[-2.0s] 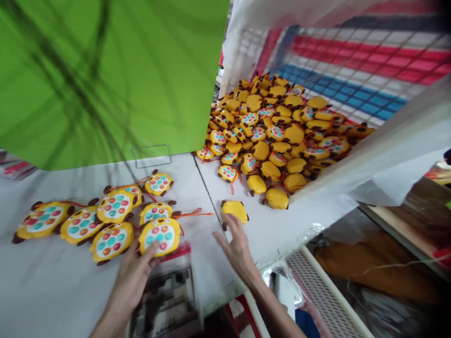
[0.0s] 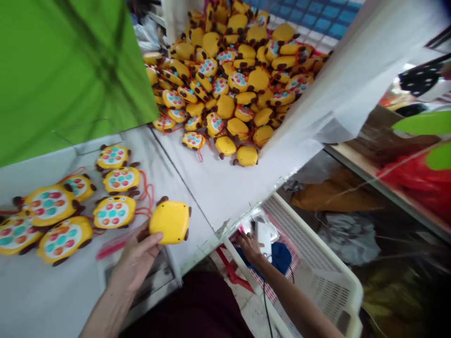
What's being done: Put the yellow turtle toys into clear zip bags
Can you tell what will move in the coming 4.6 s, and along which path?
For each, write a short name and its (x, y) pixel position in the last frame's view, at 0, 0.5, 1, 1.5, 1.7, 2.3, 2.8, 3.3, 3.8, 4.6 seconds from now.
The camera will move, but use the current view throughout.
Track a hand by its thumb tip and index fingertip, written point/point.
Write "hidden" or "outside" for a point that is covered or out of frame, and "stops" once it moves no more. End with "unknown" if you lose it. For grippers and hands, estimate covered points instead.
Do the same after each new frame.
yellow turtle toy: (169, 223) (160, 228) (126, 251) (121, 284) (118, 302) (115, 326) (107, 326) (109, 317) stops
thin dark craft knife: hidden (261, 240) (158, 242) (155, 269) (149, 295) (147, 313) (139, 321) (128, 304) (129, 298) (133, 301)
left hand: (166, 230)/(161, 207) (147, 229)/(149, 220) (101, 254)/(113, 239) (92, 296)/(106, 272) (89, 315)/(105, 289) (92, 334)/(105, 309) (88, 328)/(99, 311) (74, 323)/(97, 305) (73, 318)/(96, 305) (78, 313)/(98, 304)
right hand: (238, 241)/(238, 238) (262, 248)/(259, 246) (155, 246)/(149, 246) (154, 272)/(148, 273) (145, 299)/(144, 305) (138, 313)/(139, 323) (134, 314)/(136, 325) (122, 308)/(122, 320) (121, 303)/(120, 316) (127, 305)/(127, 315)

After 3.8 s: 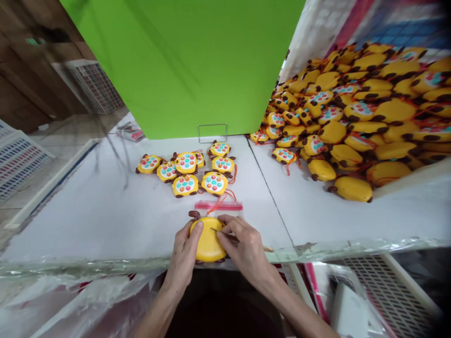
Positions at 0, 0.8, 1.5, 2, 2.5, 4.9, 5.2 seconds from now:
yellow turtle toy: (209, 238) (205, 242) (203, 243) (204, 246) (203, 246) (266, 262) (257, 255)
thin dark craft knife: (229, 236) (228, 241) (227, 248) (228, 248) (227, 251) hidden hidden
left hand: (204, 220)/(206, 226) (202, 222)/(204, 228) (200, 222)/(203, 230) (201, 225)/(202, 233) (201, 229)/(202, 235) (263, 243)/(264, 239) (252, 234)/(255, 233)
right hand: (222, 236)/(222, 243) (223, 241)/(223, 248) (223, 248)/(224, 256) (223, 248)/(223, 255) (223, 244)/(224, 252) (317, 270)/(316, 266) (304, 251)/(303, 253)

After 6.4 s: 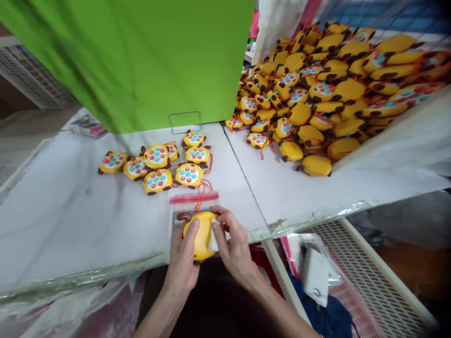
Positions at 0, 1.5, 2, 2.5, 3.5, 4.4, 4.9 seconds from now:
yellow turtle toy: (202, 236) (157, 212) (142, 208) (102, 197) (88, 173) (166, 140) (189, 103)
left hand: (202, 218)/(205, 218) (161, 204)/(165, 202) (157, 202)/(163, 199) (143, 193)/(154, 192) (132, 196)/(141, 190) (179, 170)/(170, 167) unknown

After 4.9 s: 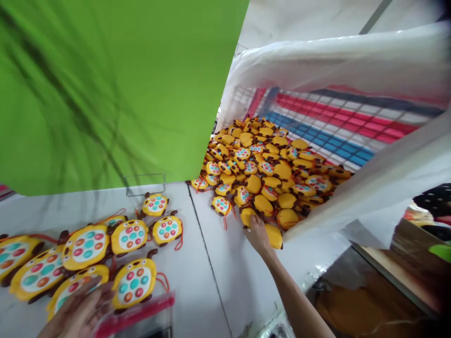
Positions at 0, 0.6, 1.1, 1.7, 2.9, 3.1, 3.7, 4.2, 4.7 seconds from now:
yellow turtle toy: (249, 218) (215, 248) (187, 276) (186, 267) (138, 203) stops
yellow turtle toy: (221, 205) (218, 218) (215, 239) (215, 239) (205, 256) (192, 264) (182, 286) (185, 286) (139, 237)
right hand: (247, 228)/(246, 216) (226, 238)/(221, 232) (196, 259)/(190, 251) (195, 269)/(192, 268) (215, 258)/(213, 260) (199, 278)/(197, 282) (200, 273)/(193, 269) (193, 280)/(191, 282) (256, 245)/(261, 238)

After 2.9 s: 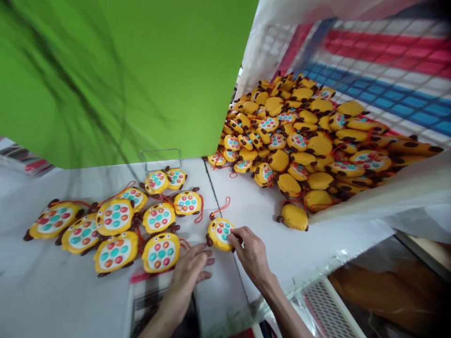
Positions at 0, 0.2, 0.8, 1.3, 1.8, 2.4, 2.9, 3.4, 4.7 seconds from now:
yellow turtle toy: (222, 234) (208, 242) (199, 261) (202, 261) (155, 212) (158, 191) stops
yellow turtle toy: (295, 217) (295, 217) (295, 217) (295, 217) (292, 215) (283, 205) (209, 246) (196, 253) (139, 201)
yellow turtle toy: (289, 185) (289, 185) (289, 185) (289, 185) (289, 185) (289, 185) (289, 185) (289, 185) (267, 195)
left hand: (204, 250)/(205, 244) (211, 250)/(204, 236) (199, 254)/(195, 240) (193, 253)/(197, 243) (160, 225)/(161, 221) (188, 248)/(185, 241) (212, 252)/(205, 239) (192, 248)/(192, 240) unknown
right hand: (232, 234)/(230, 235) (216, 251)/(214, 254) (217, 249)/(210, 242) (210, 254)/(209, 254) (277, 225)/(282, 218) (284, 215)/(284, 203) (222, 241)/(216, 240) (215, 247)/(206, 243) (283, 191)/(276, 192)

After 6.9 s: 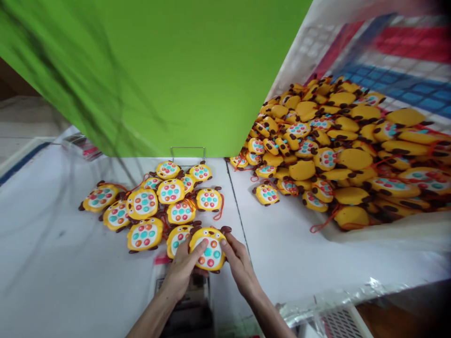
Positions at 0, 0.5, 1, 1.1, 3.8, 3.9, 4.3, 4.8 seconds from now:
yellow turtle toy: (208, 249) (208, 245) (177, 205) (182, 203) stops
yellow turtle toy: (267, 194) (267, 194) (268, 193) (267, 193) (231, 227) stops
yellow turtle toy: (265, 171) (265, 171) (265, 171) (265, 171) (265, 169) (265, 170) (241, 206) (214, 242)
left hand: (206, 239)/(206, 235) (205, 244)/(198, 229) (172, 224)/(179, 215) (174, 228)/(181, 218) (175, 225)/(171, 215) unknown
right hand: (221, 238)/(215, 241) (218, 241)/(213, 235) (275, 196)/(271, 194) (273, 196)/(269, 196) (267, 168)/(266, 168) (266, 170)/(265, 170) (248, 213)/(243, 210) (235, 235)/(227, 229)

